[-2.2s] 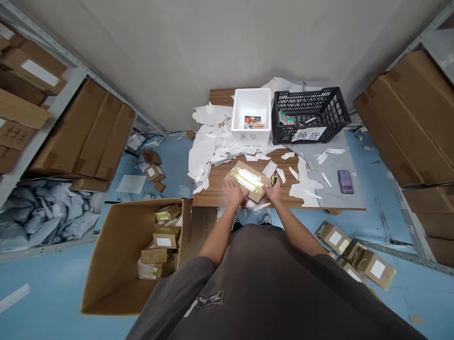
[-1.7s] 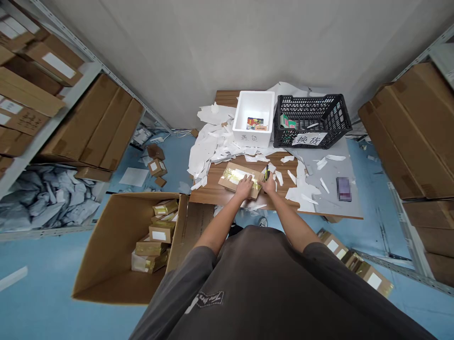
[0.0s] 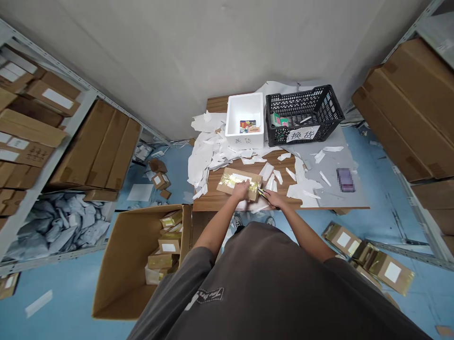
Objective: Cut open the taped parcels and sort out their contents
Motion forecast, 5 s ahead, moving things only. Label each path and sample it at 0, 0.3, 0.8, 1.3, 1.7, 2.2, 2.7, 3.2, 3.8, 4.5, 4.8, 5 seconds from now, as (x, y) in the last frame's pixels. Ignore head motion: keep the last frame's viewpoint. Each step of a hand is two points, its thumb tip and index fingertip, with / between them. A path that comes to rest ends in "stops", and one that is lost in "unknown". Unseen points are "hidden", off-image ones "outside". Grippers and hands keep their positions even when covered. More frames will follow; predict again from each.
yellow and black utility knife: (262, 193) (263, 195) (270, 201) (267, 194) (268, 192) (268, 190) (266, 190) (265, 187) (269, 189) (262, 180) (260, 177) (249, 165)
left hand: (248, 202)/(251, 181) (249, 202)/(251, 180) (251, 189)/(249, 173) (252, 185)/(251, 174) (250, 185)/(253, 176) (250, 186)/(252, 176) (250, 185)/(251, 177) (252, 187)/(252, 176) (249, 184)/(250, 176) (250, 186)/(246, 174) (231, 188)/(225, 179) (231, 194)/(224, 190)
right hand: (265, 193)/(264, 198) (264, 194)/(264, 199) (271, 196)/(270, 203) (267, 196)/(268, 193) (268, 194)/(270, 191) (267, 193)/(269, 189) (265, 193)/(269, 190) (265, 191)/(268, 187) (268, 192)/(272, 189) unknown

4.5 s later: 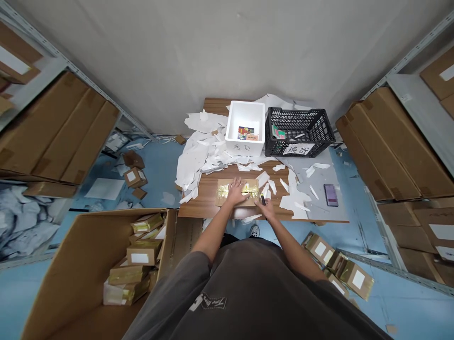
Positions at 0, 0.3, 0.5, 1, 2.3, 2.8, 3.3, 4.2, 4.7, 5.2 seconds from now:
yellow and black utility knife: (259, 189) (257, 185) (247, 172) (249, 197) (254, 193) (262, 201) (262, 202) (259, 201) (258, 201) (275, 193)
left hand: (246, 195)/(243, 181) (227, 195)/(220, 184) (227, 202)/(219, 196) (225, 203)/(233, 201) (242, 210)/(241, 190) (241, 209)/(241, 192) (241, 209)/(241, 194) (241, 199)/(238, 183) (237, 191)/(239, 180) (238, 189)/(240, 181)

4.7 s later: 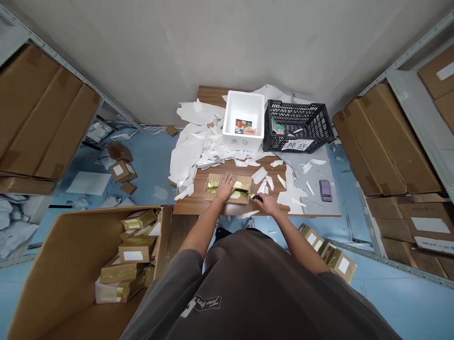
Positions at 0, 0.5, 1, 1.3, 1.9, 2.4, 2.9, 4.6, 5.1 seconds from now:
small taped cardboard parcel: (228, 188) (229, 189) (231, 189) (227, 192) (229, 192) (233, 188) (218, 182) (226, 182) (227, 186)
yellow and black utility knife: (257, 197) (274, 189) (254, 197) (245, 171) (249, 198) (258, 197) (233, 198) hidden (251, 186)
left hand: (235, 187)/(237, 177) (236, 186)/(238, 177) (227, 190)/(226, 176) (221, 206)/(211, 194) (228, 205)/(220, 188) (225, 201)/(227, 198) unknown
right hand: (253, 200)/(256, 195) (268, 191)/(270, 191) (245, 197)/(251, 196) (238, 174)/(243, 174) (242, 192)/(238, 193) (253, 192)/(251, 189) (229, 194)/(227, 189) unknown

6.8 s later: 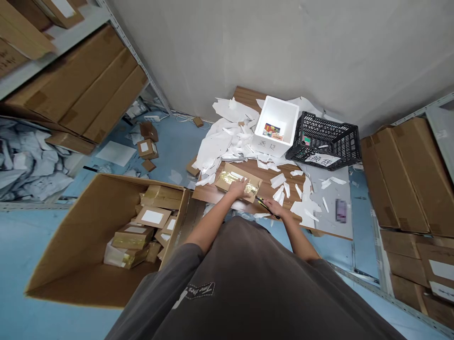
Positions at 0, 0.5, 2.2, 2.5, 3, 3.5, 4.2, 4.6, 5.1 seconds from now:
yellow and black utility knife: (262, 202) (263, 197) (292, 198) (263, 195) (266, 174) (269, 194) (275, 200) (274, 198) (275, 202)
left hand: (247, 197)/(249, 180) (247, 188)/(248, 172) (250, 187)/(247, 175) (245, 186)/(241, 171) (233, 198)/(232, 189) (240, 200)/(247, 196) (255, 209)/(256, 191) stops
right hand: (263, 199)/(264, 207) (263, 201)/(263, 198) (289, 199)/(290, 197) (254, 196)/(261, 196) (256, 176)/(261, 175) (256, 193)/(263, 194) (268, 199)/(268, 203) (267, 200)/(267, 201) (265, 205)/(267, 208)

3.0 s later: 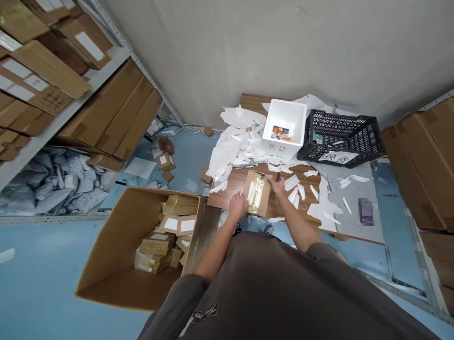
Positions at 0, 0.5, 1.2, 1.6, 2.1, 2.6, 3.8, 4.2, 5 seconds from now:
yellow and black utility knife: (277, 177) (281, 197) (283, 202) (282, 199) (282, 204) (288, 208) (301, 215) (305, 204) (305, 210)
left hand: (246, 202)/(245, 194) (254, 204)/(260, 200) (270, 212)/(269, 195) (269, 212)/(269, 194) (268, 212)/(270, 194) (269, 200)/(269, 183) (267, 194)/(265, 181) (261, 191)/(260, 178) (246, 192)/(244, 182)
right hand: (268, 179)/(273, 178) (269, 197)/(277, 197) (282, 203)/(282, 206) (281, 203)/(282, 204) (279, 208)/(282, 212) (288, 210)/(287, 212) (300, 204)/(296, 208) (311, 205)/(307, 206) unknown

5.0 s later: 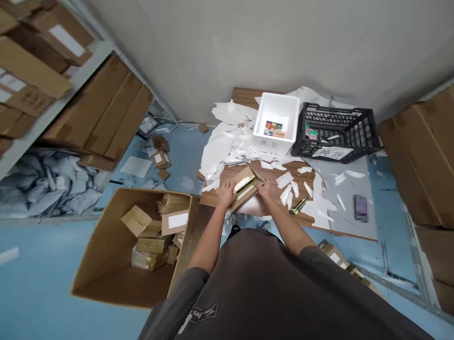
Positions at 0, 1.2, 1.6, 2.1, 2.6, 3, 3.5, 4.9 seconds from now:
small taped cardboard parcel: (242, 187) (232, 188) (237, 189) (238, 190) (241, 189) (241, 188) (233, 186) (227, 181)
green product packet: hidden (238, 193) (238, 193) (239, 194) (244, 193) (243, 187) (231, 176) (270, 199)
left hand: (237, 192)/(235, 181) (215, 193)/(215, 182) (225, 196)/(226, 191) (224, 216)/(223, 201) (221, 209)/(224, 208) (223, 210)/(225, 209) (218, 203)/(219, 201) (271, 203)/(271, 193)

